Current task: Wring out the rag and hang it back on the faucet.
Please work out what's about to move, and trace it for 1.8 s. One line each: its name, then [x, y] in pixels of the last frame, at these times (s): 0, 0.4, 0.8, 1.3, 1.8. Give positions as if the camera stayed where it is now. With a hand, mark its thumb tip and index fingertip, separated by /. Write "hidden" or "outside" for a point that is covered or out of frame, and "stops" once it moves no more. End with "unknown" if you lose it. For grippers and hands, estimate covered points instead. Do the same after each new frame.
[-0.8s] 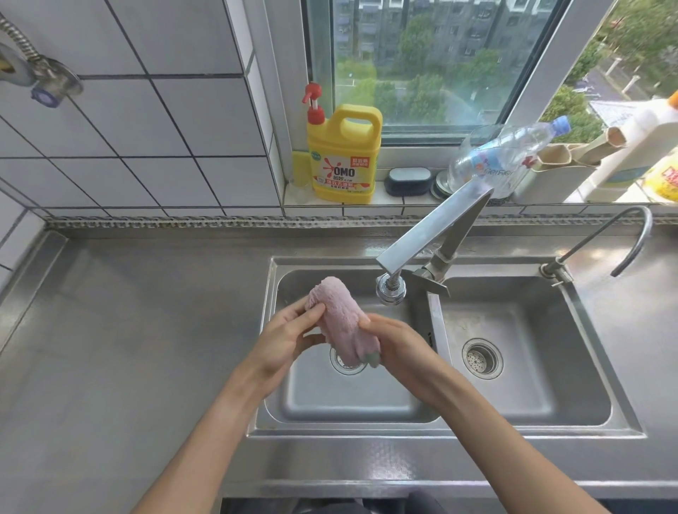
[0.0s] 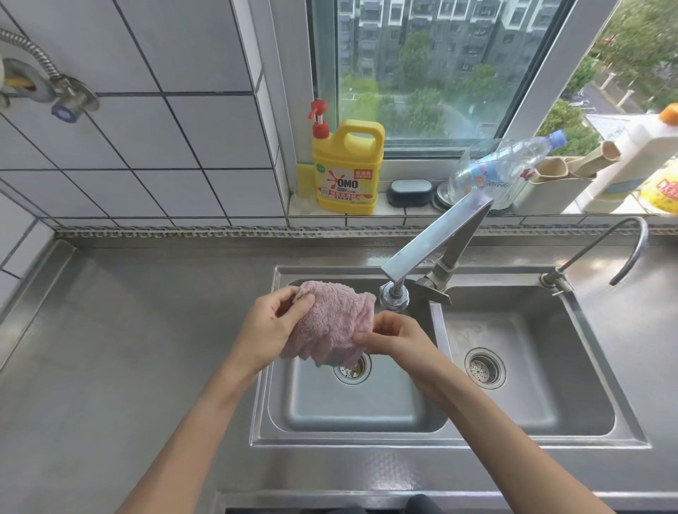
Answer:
pink rag: [329, 322] [342, 331] [338, 338] [338, 315] [434, 228]
left hand: [309, 297]/[315, 304] [330, 319]/[321, 312] [336, 336]/[338, 328] [290, 270]/[295, 277] [410, 150]/[406, 155]
right hand: [351, 339]/[361, 337] [341, 314]/[347, 319] [336, 336]/[342, 327] [419, 315]/[407, 328] [497, 218]/[492, 220]

